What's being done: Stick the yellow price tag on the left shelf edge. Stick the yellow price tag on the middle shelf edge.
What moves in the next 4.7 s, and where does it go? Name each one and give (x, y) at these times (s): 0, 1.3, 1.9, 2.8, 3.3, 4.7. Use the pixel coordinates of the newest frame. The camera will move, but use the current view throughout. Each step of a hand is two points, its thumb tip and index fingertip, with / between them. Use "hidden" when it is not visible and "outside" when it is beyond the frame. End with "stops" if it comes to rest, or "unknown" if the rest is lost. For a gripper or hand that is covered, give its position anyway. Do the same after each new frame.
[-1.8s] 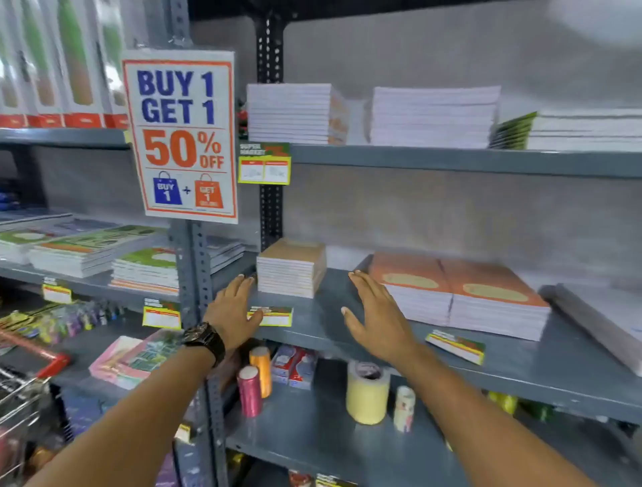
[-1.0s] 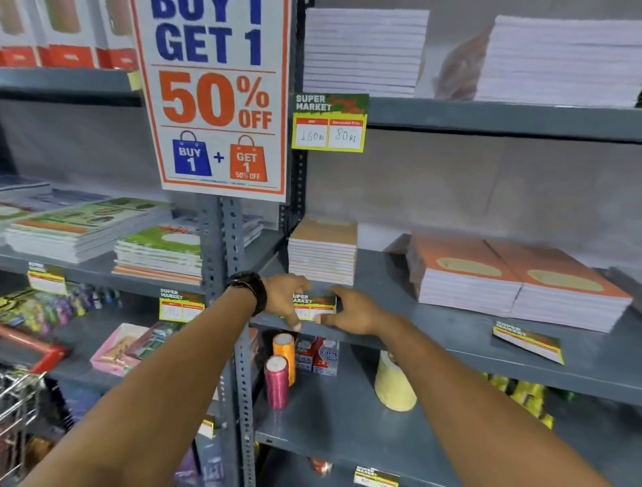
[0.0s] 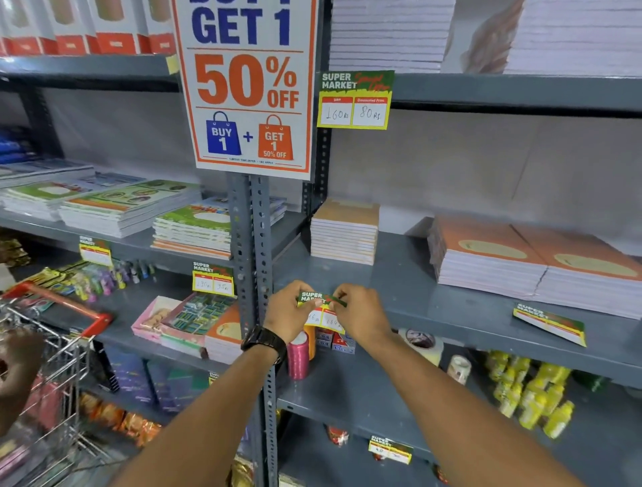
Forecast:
yellow and green price tag: (322, 311) (320, 307) (325, 308) (340, 312) stops
yellow and green price tag: (550, 324) (550, 324) (550, 324) (554, 326) (568, 332) (563, 364)
left hand: (320, 301)/(313, 298) (339, 348)/(331, 303) (313, 330)/(296, 294) (549, 312)/(523, 304) (566, 327)/(553, 321) (551, 355)/(538, 336)
right hand: (333, 304)/(332, 301) (343, 299)/(339, 302) (346, 300)/(341, 301) (577, 330)/(588, 322) (585, 330)/(584, 326) (595, 361)/(596, 352)

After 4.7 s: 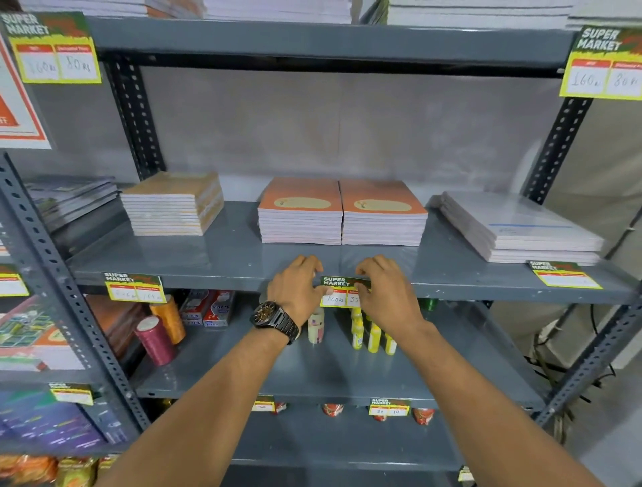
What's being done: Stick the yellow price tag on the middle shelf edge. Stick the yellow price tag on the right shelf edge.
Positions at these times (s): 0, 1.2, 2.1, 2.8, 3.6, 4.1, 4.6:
yellow and green price tag: (564, 275) (564, 275) (564, 275) (563, 276) (567, 307) stops
left hand: (332, 287)/(321, 273) (324, 293)/(318, 274) (511, 285)/(511, 280) (549, 268)/(533, 255) (562, 298)/(557, 297) (559, 294)/(552, 296) (563, 292)/(548, 285)
right hand: (359, 285)/(359, 277) (380, 336)/(364, 299) (629, 276)/(633, 264) (577, 278)/(583, 265) (579, 299)/(576, 293) (577, 297)/(577, 293) (582, 295)/(587, 292)

